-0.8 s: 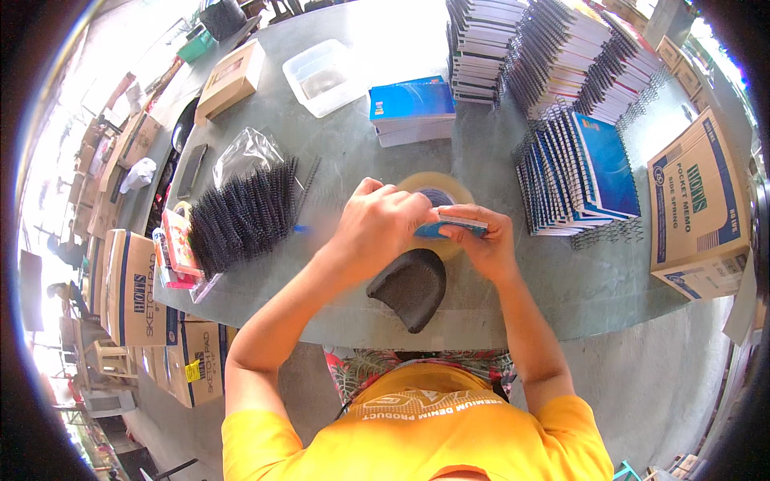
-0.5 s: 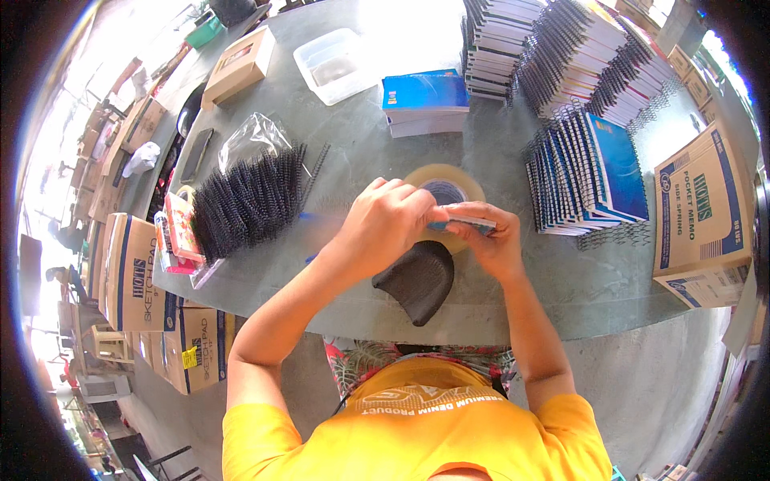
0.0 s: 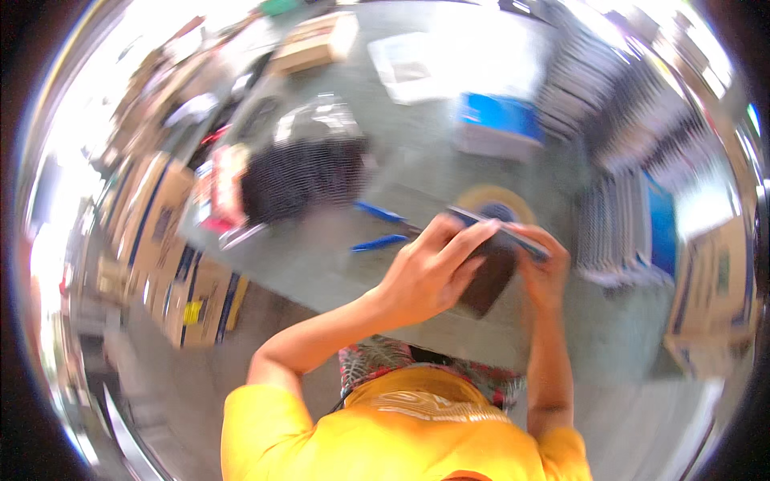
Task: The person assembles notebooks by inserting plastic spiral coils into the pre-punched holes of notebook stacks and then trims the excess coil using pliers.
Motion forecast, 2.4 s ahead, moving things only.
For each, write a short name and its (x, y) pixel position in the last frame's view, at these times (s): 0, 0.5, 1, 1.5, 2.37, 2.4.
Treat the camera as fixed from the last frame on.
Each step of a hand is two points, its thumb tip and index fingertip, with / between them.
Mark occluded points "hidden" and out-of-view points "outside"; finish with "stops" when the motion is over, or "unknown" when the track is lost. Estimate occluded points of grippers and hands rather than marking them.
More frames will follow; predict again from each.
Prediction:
blue notebook with black spiral coil: (499, 234) (521, 221) (515, 222) (528, 239) (504, 234) (503, 233)
black curved pad: (484, 279) (484, 279) (466, 321) (451, 317) stops
left hand: (474, 262)/(492, 225) (516, 256)/(532, 238) (499, 301)/(502, 292) (518, 252)/(518, 233) (529, 252)/(535, 234) (532, 251)/(539, 235)
right hand: (510, 244)/(509, 229) (541, 239)/(544, 218) (541, 234)/(544, 215) (558, 243)/(554, 226) (520, 254)/(521, 247) (520, 254)/(521, 246)

